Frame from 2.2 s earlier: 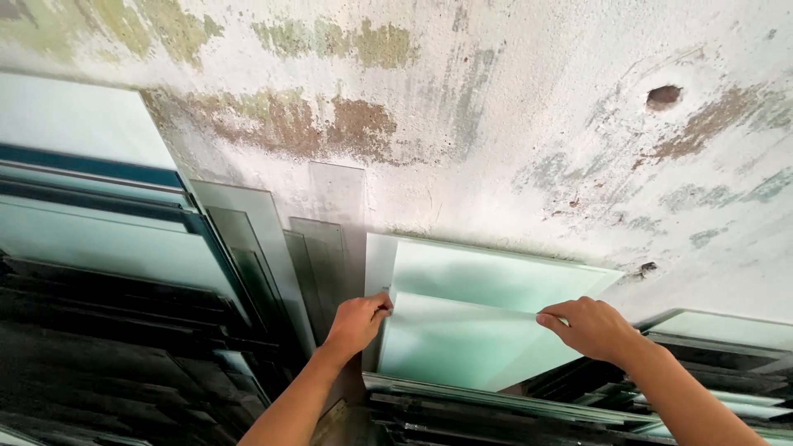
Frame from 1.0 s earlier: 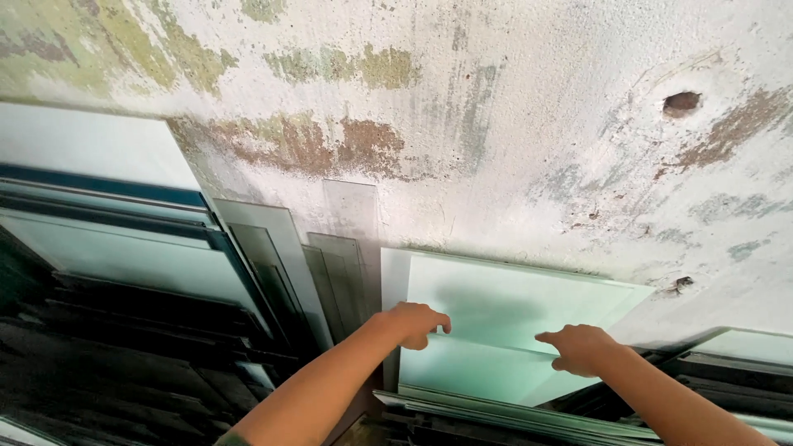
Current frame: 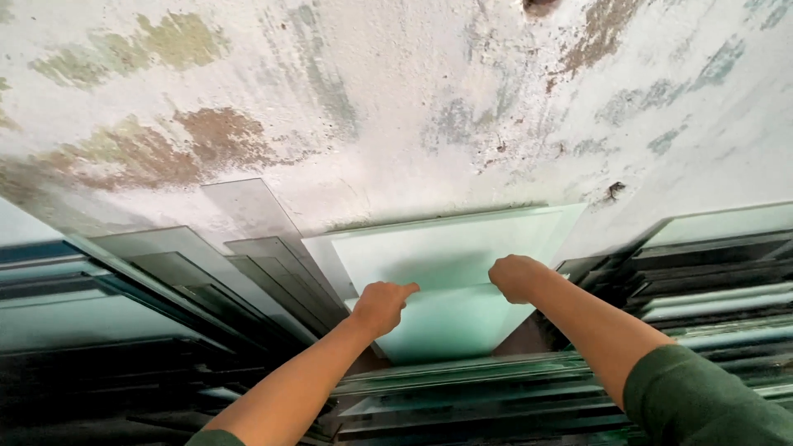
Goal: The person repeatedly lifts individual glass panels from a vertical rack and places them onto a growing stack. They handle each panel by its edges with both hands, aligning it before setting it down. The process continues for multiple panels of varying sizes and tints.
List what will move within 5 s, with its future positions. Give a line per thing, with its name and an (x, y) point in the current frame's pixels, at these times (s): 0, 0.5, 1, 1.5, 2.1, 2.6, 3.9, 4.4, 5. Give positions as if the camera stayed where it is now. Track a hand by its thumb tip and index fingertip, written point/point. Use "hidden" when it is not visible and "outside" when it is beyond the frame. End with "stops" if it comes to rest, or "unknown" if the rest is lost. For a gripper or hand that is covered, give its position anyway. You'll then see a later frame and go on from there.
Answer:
frosted pale green glass panel: (440, 325) (429, 321) (412, 307) (412, 307) (412, 307) (412, 307) hidden hidden hidden
frosted pale green glass panel: hidden (453, 366) (453, 366) (460, 364) (444, 329) (426, 326) (389, 336) stops
wide frosted glass panel: hidden hidden hidden hidden hidden hidden hidden (478, 388) (443, 348)
left hand: (401, 304)/(417, 293) (399, 300)/(415, 291) (442, 366)/(443, 360) (414, 352)/(424, 359) (400, 301)/(398, 301) (397, 291)/(405, 283) (427, 417)/(437, 395) (417, 402)/(429, 391) (409, 344)/(410, 338)
right hand: (513, 285)/(512, 289) (514, 287)/(515, 288) (490, 329)/(494, 326) (513, 347)/(535, 356) (510, 285)/(525, 281) (508, 278)/(526, 274) (548, 407)/(524, 393) (549, 391)/(527, 383) (522, 332)/(517, 321)

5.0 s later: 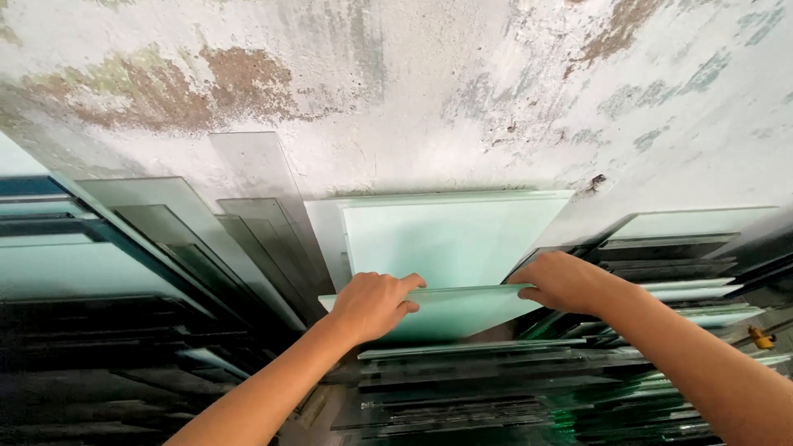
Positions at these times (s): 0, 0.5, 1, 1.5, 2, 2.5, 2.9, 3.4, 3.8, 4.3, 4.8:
wide frosted glass panel: (440, 310) (432, 292) (429, 287) (429, 283) (431, 283) (438, 281) (423, 278) stops
small frosted glass panel: hidden hidden hidden hidden hidden hidden hidden hidden hidden (468, 369) (467, 351)
left hand: (415, 301)/(415, 296) (398, 261)/(400, 258) (396, 260)/(396, 256) (397, 257)/(399, 248) (398, 248)/(395, 242) (396, 239)/(403, 224) (439, 346)/(428, 354) (446, 350)/(433, 347) (444, 366)/(436, 361) (438, 366)/(439, 363) (429, 335)/(431, 333)
right hand: (517, 296)/(511, 287) (497, 256)/(503, 250) (498, 256)/(501, 244) (499, 252)/(503, 239) (493, 242)/(504, 234) (521, 225)/(536, 228) (525, 343)/(522, 348) (512, 348)/(507, 353) (520, 361)/(513, 362) (511, 363)/(505, 361) (507, 329)/(508, 326)

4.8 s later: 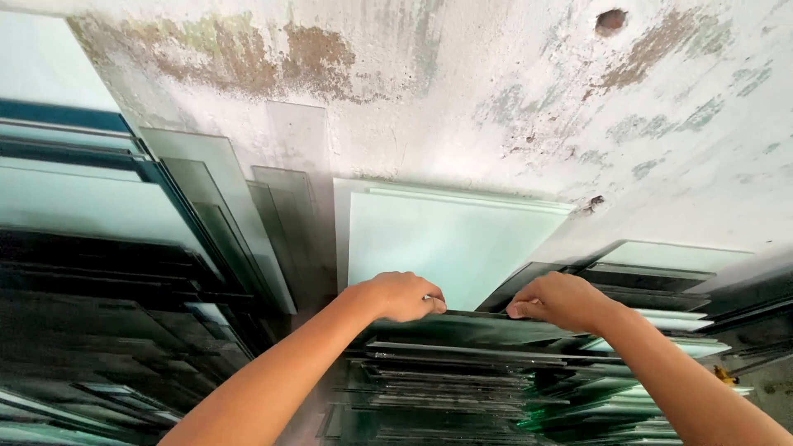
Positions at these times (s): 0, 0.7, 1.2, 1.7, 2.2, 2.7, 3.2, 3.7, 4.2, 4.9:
small frosted glass panel: (471, 322) (449, 297) (439, 279) (439, 272) (436, 268) (438, 273) (434, 289) (452, 286) (466, 292) (449, 291)
small clear dark-edged glass panel: (471, 331) (451, 303) (439, 290) (441, 286) (435, 283) (438, 288) (435, 314) (445, 308) (458, 312) hidden
left hand: (441, 302)/(440, 305) (430, 267)/(426, 265) (434, 248)/(428, 243) (403, 247)/(407, 244) (384, 264)/(403, 233) (389, 259)/(406, 239) (357, 290)/(370, 276) (380, 294)/(382, 276) (382, 280)/(384, 284) (399, 273)/(404, 257)
right hand: (508, 308)/(508, 309) (521, 282)/(520, 272) (505, 242)/(504, 234) (507, 271)/(504, 269) (484, 277)/(476, 240) (484, 273)/(477, 244) (481, 292)/(481, 295) (479, 282)/(482, 286) (484, 285)/(487, 289) (488, 278)/(483, 269)

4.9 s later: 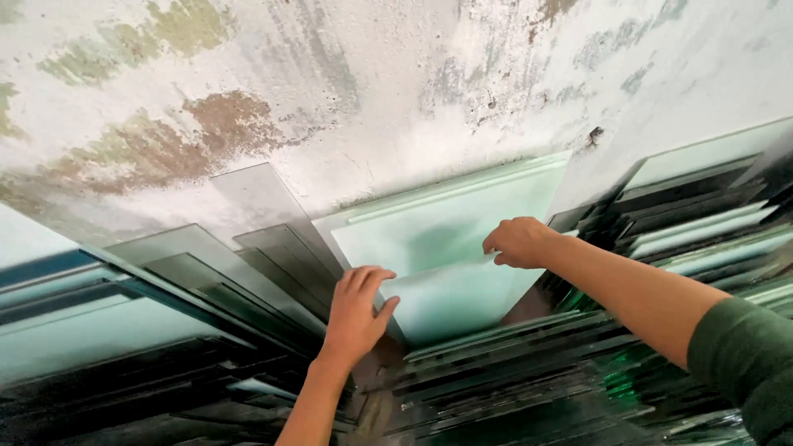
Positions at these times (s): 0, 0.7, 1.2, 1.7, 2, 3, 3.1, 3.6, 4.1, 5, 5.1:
small frosted glass panel: (452, 301) (460, 295) (453, 280) (445, 258) stops
small clear dark-edged glass panel: hidden hidden hidden (491, 335) (486, 338) (477, 322) (474, 320) (465, 306) (461, 302) (462, 312) (460, 311)
left hand: (397, 298)/(396, 278) (407, 285)/(415, 279) (401, 257)/(396, 253) (442, 354)/(452, 336) (437, 356)/(445, 354) (443, 330)/(444, 302) (424, 312)/(437, 300) (414, 296)/(430, 287) (411, 274)/(419, 285) (393, 319)/(396, 310) (391, 319)/(391, 307)
right hand: (498, 261)/(491, 251) (517, 252)/(521, 247) (511, 215)/(520, 219) (537, 330)/(528, 329) (532, 332)/(525, 322) (510, 306)/(499, 283) (515, 300)/(504, 282) (506, 270)/(517, 265) (502, 268)/(512, 262) (505, 277)/(512, 271) (504, 274)/(511, 269)

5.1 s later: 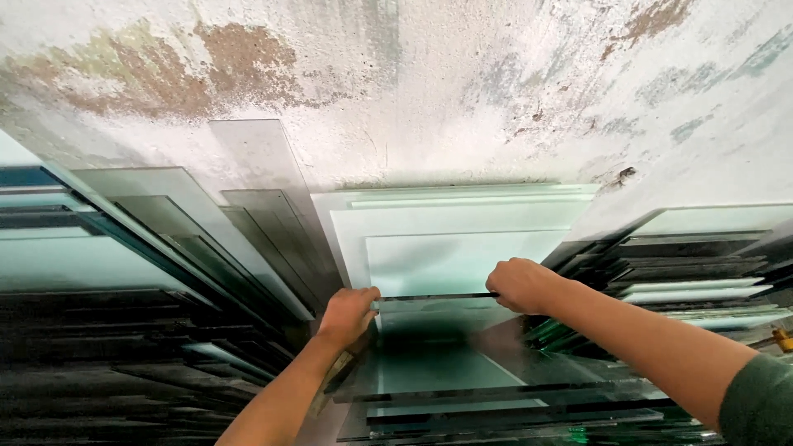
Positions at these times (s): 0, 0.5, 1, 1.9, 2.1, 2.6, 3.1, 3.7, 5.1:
small clear dark-edged glass panel: (444, 322) (444, 317) (450, 324) (451, 284) stops
wide clear glass panel: (477, 375) (477, 375) (477, 375) (439, 375) (451, 371) (465, 311) (466, 254) stops
thick clear green-tinted glass panel: hidden hidden hidden hidden hidden (444, 411) (444, 411) (488, 395) (463, 320)
left hand: (372, 315)/(374, 303) (371, 311)/(356, 304) (356, 303)/(351, 322) (344, 384)/(353, 390) (349, 388)/(353, 380) (368, 288)/(358, 274) (375, 289)/(386, 267) (435, 429)/(422, 435) (434, 282)/(435, 281)
right hand: (501, 298)/(510, 295) (503, 294)/(513, 290) (505, 305)/(512, 304) (511, 389)/(501, 389) (512, 385)/(499, 375) (513, 279)/(509, 279) (499, 290)/(498, 270) (541, 417)/(527, 396) (525, 282)/(517, 276)

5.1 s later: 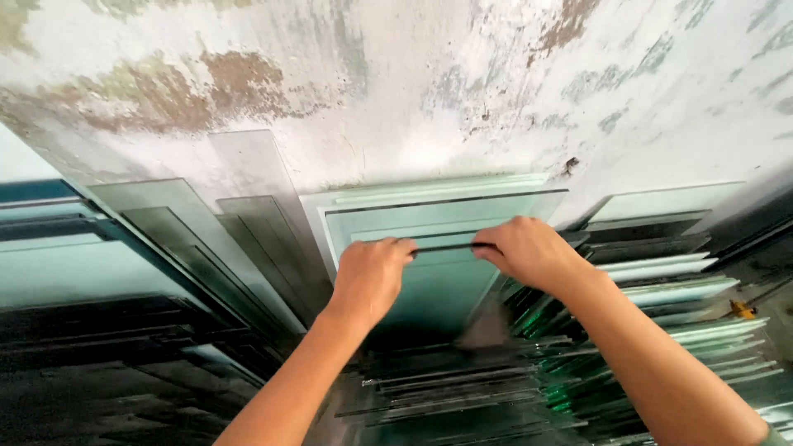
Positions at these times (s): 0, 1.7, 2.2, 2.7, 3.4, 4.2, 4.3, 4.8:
thick clear green-tinted glass panel: (436, 291) (453, 243) stops
dark blue tinted glass panel: hidden (455, 295) (457, 299) (456, 326) (459, 384) (446, 399) stops
dark smoky glass panel: hidden hidden hidden hidden (469, 334) (450, 345) (450, 348) (445, 356)
left hand: (408, 257)/(410, 258) (444, 301)/(433, 293) (449, 308)/(439, 286) (453, 335)/(437, 341) (446, 388)/(437, 394) (344, 349)/(352, 354) (340, 356)/(344, 364) (326, 364)/(334, 365)
right hand: (482, 251)/(477, 248) outside outside outside (536, 294)/(524, 287) (550, 341)/(542, 344) stops

